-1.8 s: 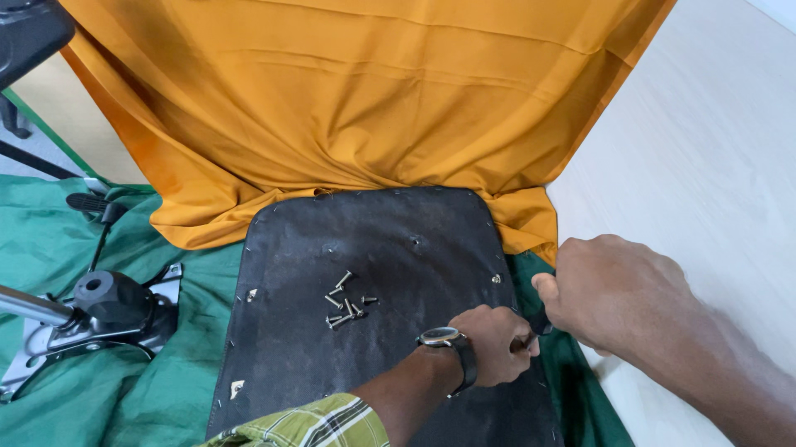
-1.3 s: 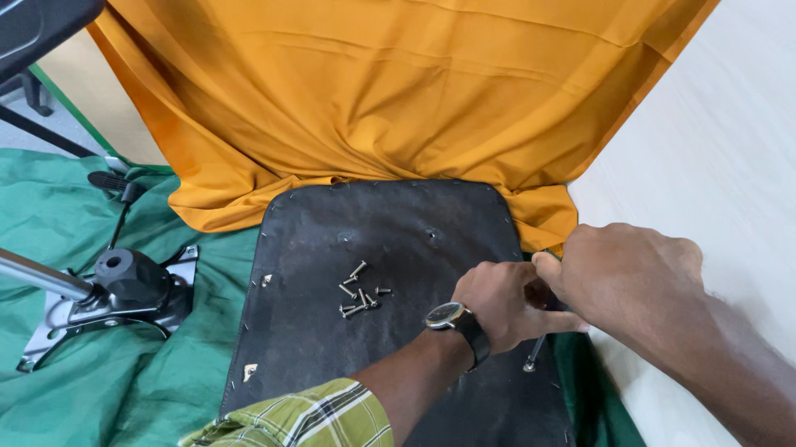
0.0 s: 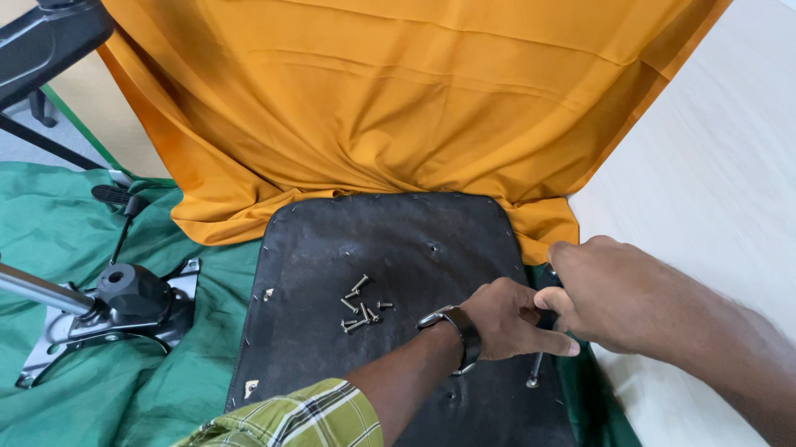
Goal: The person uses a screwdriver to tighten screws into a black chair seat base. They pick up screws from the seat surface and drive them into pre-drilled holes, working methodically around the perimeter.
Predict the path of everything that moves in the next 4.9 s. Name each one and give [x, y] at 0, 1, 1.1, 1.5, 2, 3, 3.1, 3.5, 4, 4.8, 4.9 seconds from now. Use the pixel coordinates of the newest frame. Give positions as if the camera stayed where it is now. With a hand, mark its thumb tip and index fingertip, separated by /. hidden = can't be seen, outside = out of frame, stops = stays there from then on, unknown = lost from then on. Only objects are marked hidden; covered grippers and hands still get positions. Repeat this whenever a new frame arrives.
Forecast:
black-handled screwdriver: [547, 320] [561, 319] [560, 321] [554, 317] [553, 316] [573, 324] [578, 324] [574, 320] [555, 312] [552, 319] [551, 320]
left hand: [573, 352]/[545, 340] [582, 350]/[542, 318] [583, 360]/[541, 323] [562, 351]/[544, 322] [555, 356]/[536, 341] [574, 354]/[553, 323] [584, 354]/[555, 326] [594, 359]/[556, 317] [555, 330]/[567, 318] [567, 348]/[527, 336] [568, 345]/[527, 337]
right hand: [535, 303]/[578, 294] [552, 284]/[607, 309] [551, 286]/[604, 320] [546, 290]/[579, 291] [563, 304]/[584, 307] [585, 281]/[632, 319] [595, 283]/[643, 320] [578, 278]/[626, 315] [578, 293]/[589, 292] [550, 285]/[593, 294] [547, 289]/[588, 302]

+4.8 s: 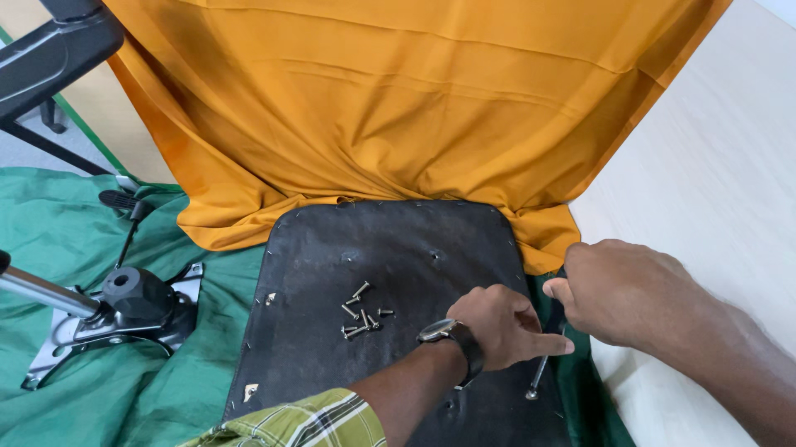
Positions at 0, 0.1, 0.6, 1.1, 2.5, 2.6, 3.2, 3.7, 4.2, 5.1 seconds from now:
black-handled screwdriver: [553, 323] [552, 324] [563, 323] [541, 322] [560, 329] [564, 329] [545, 326] [539, 328] [542, 326] [576, 344]
left hand: [568, 352]/[528, 340] [568, 349]/[529, 340] [576, 350]/[544, 330] [547, 353]/[537, 337] [570, 354]/[541, 333] [573, 356]/[546, 331] [545, 351]/[543, 329] [557, 358]/[550, 333] [559, 353]/[540, 335] [587, 383]/[554, 342]
right hand: [552, 289]/[594, 298] [548, 293]/[589, 307] [562, 283]/[618, 311] [562, 314]/[542, 309] [567, 282]/[619, 316] [567, 283]/[626, 318] [533, 300]/[526, 249] [534, 310]/[573, 322] [535, 303]/[584, 329] [579, 310]/[648, 353]

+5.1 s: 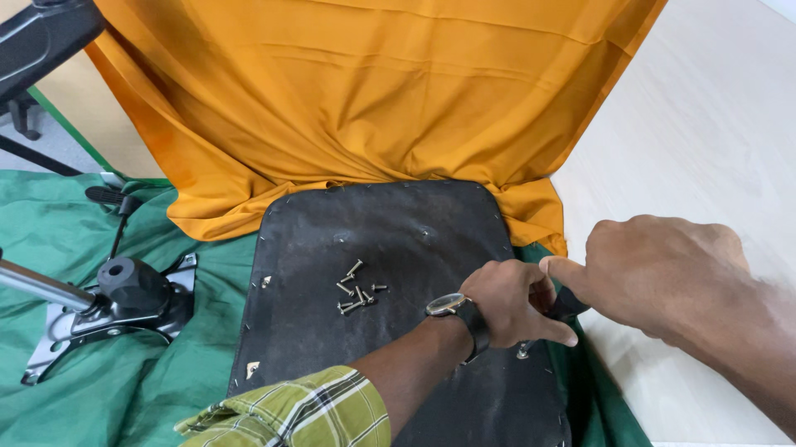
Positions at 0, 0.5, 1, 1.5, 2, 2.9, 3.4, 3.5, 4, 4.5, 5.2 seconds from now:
black-handled screwdriver: [561, 308] [535, 298] [539, 296] [542, 294] [529, 293] [531, 291] [538, 294] [539, 293] [527, 287] stops
left hand: [573, 343]/[542, 309] [546, 329]/[539, 314] [558, 329]/[520, 304] [560, 329]/[525, 306] [539, 323]/[522, 306] [543, 317]/[521, 301] [559, 327]/[521, 300] [558, 325]/[521, 301] [533, 310]/[520, 287] [539, 318]/[516, 303] [535, 314]/[523, 292]
right hand: [562, 274]/[628, 310] [564, 291]/[570, 284] [531, 264]/[582, 287] [525, 248]/[583, 283] [549, 278]/[549, 268] [532, 280]/[528, 242] [536, 269]/[589, 295] [536, 268]/[588, 296] [523, 255]/[557, 260] [521, 265]/[551, 262] [503, 255]/[566, 293]

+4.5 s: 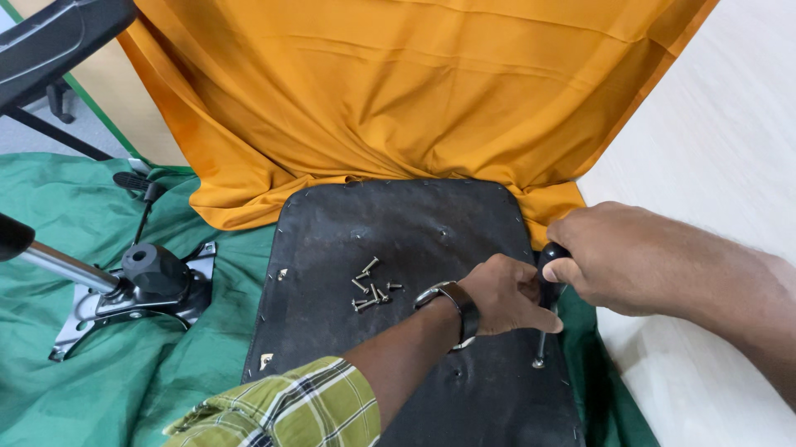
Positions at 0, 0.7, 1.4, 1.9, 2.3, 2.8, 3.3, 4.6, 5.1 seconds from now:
black-handled screwdriver: [549, 298] [547, 296] [546, 296] [561, 297] [570, 306] [548, 306] [547, 296] [548, 303] [556, 296]
left hand: [561, 329]/[536, 312] [557, 324]/[543, 301] [558, 323]/[537, 298] [574, 332]/[533, 310] [576, 341]/[545, 315] [550, 329]/[545, 315] [569, 329]/[526, 310] [563, 335]/[540, 320] [572, 315]/[539, 297]
right hand: [545, 273]/[577, 271] [526, 262]/[591, 305] [551, 270]/[553, 258] [553, 267]/[616, 281] [551, 261]/[625, 280] [539, 274]/[516, 233] [544, 271]/[577, 279] [563, 275]/[560, 269] [544, 265]/[595, 287]

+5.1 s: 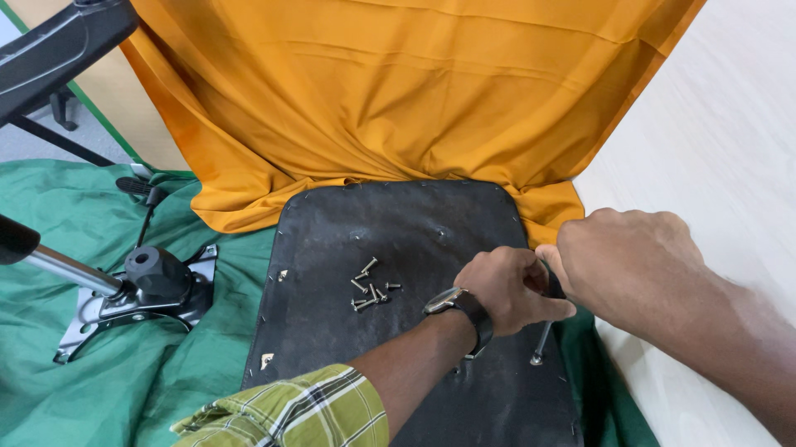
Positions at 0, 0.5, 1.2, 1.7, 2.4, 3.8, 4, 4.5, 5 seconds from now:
left hand: [571, 314]/[539, 295] [559, 315]/[554, 301] [589, 328]/[543, 304] [554, 307]/[544, 295] [585, 325]/[538, 300] [574, 323]/[546, 300] [561, 312]/[556, 289] [572, 326]/[543, 304] [586, 314]/[553, 300]
right hand: [544, 264]/[594, 285] [547, 270]/[566, 245] [552, 271]/[615, 289] [564, 273]/[600, 265] [545, 264]/[606, 283] [549, 257]/[615, 284] [558, 254]/[620, 282] [560, 273]/[586, 267] [537, 274]/[580, 288]

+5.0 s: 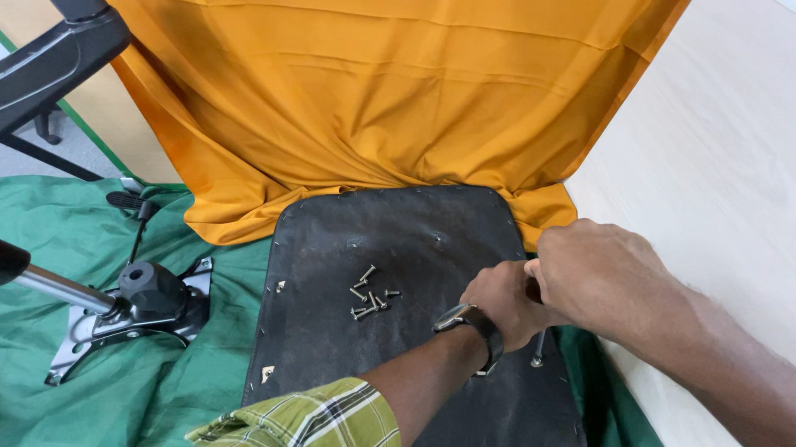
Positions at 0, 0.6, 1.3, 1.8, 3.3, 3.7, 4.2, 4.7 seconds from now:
black-handled screwdriver: [541, 298] [552, 300] [549, 303] [541, 301] [544, 297] [541, 295] [560, 300] [579, 307]
left hand: [579, 314]/[547, 301] [573, 324]/[550, 303] [559, 329]/[544, 325] [567, 316]/[561, 306] [548, 325]/[558, 310] [561, 316]/[557, 303] [571, 317]/[565, 306] [600, 340]/[559, 308]
right hand: [530, 276]/[572, 289] [557, 274]/[585, 285] [564, 309]/[543, 293] [533, 291]/[563, 288] [550, 279]/[561, 284] [533, 279]/[563, 274] [557, 270]/[598, 286] [576, 271]/[624, 294]

